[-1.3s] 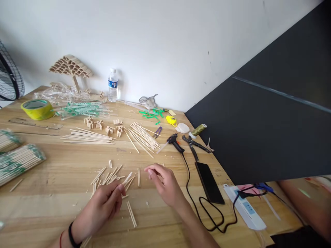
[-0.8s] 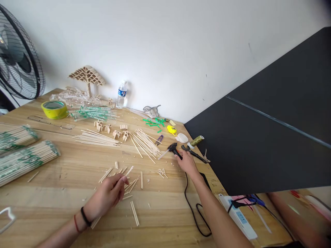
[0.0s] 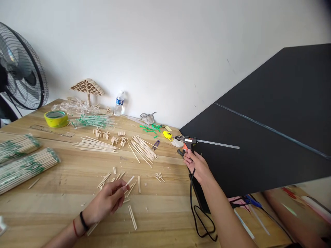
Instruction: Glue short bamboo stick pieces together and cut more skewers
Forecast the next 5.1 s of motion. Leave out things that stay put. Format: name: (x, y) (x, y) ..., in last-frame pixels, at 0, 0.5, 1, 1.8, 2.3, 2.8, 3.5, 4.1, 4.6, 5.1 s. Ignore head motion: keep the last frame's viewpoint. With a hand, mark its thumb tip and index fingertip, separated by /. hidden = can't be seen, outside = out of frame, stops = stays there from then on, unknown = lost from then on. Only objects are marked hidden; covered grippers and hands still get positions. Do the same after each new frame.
black hot glue gun: (188, 141) (186, 145) (166, 164) (153, 175) (159, 173) stops
short bamboo stick piece: (129, 182) (136, 174) (138, 170) (140, 176) stops
left hand: (130, 184)/(129, 192) (138, 178)/(136, 184) (140, 175)/(139, 185) (140, 182)/(142, 195) (139, 182)/(141, 194) (138, 181)/(139, 194) (139, 181)/(138, 194) (139, 182)/(138, 195) (136, 183)/(138, 196) (136, 183)/(137, 195)
right hand: (185, 147)/(183, 149) (184, 155)/(177, 162) (157, 171)/(153, 173) (149, 187)/(153, 195) (154, 182)/(159, 193) (152, 182)/(154, 190) (152, 181)/(156, 191) (151, 182)/(153, 189) stops

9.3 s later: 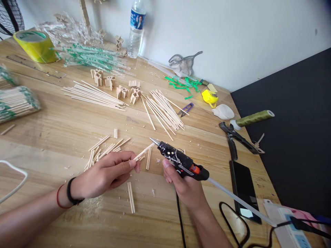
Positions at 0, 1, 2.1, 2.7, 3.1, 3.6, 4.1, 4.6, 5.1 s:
black hot glue gun: (181, 161) hidden (180, 160) (181, 161) (181, 161) (179, 161) (172, 165) (171, 166) (165, 172)

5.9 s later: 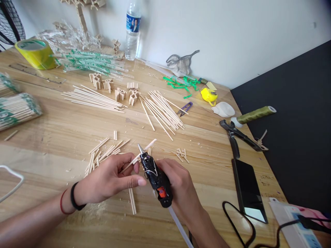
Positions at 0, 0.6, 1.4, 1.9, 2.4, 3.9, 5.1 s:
black hot glue gun: (155, 177) (154, 177) (159, 174) (156, 177) (157, 176) (176, 154) (173, 152)
left hand: (148, 181)/(132, 176) (149, 180)/(129, 178) (149, 175)/(127, 178) (149, 179)/(130, 179) (148, 177)/(129, 178) (139, 162)/(131, 176) (141, 162)/(137, 170)
right hand: (159, 176)/(152, 173) (159, 178)/(152, 175) (162, 176)/(154, 171) (159, 179)/(152, 175) (160, 180)/(154, 176) (167, 159)/(164, 163) (165, 158)/(165, 165)

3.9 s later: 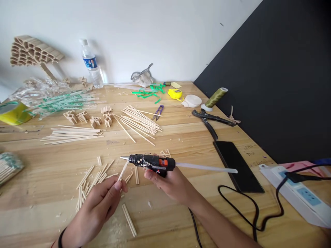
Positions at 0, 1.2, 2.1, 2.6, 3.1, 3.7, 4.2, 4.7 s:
black hot glue gun: (152, 162) (149, 162) (148, 164) (147, 169) (150, 164) (146, 171) (152, 169) (150, 168)
short bamboo stick piece: (123, 172) (122, 170) (123, 168) (122, 167) (123, 168) (124, 169) (119, 164) (119, 164)
left hand: (122, 182)/(122, 198) (123, 182)/(127, 189) (121, 179)/(126, 187) (125, 180)/(126, 191) (122, 180)/(124, 195) (126, 180)/(120, 200) (119, 177)/(121, 192) (119, 178)/(121, 194)
right hand: (142, 170)/(147, 174) (142, 170)/(147, 176) (140, 172)/(148, 175) (138, 178)/(146, 179) (141, 172)/(149, 175) (138, 178)/(146, 180) (142, 178)/(152, 181) (140, 177)/(149, 180)

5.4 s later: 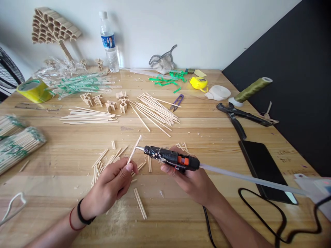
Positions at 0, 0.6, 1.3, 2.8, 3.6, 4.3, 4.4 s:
short bamboo stick piece: (134, 150) (135, 150) (135, 152) (139, 155) (139, 157) (139, 154) (139, 154)
left hand: (134, 162)/(137, 177) (135, 162)/(137, 177) (135, 162)/(139, 177) (140, 168)/(128, 185) (140, 168)/(128, 184) (137, 165)/(140, 174) (135, 164)/(140, 172)

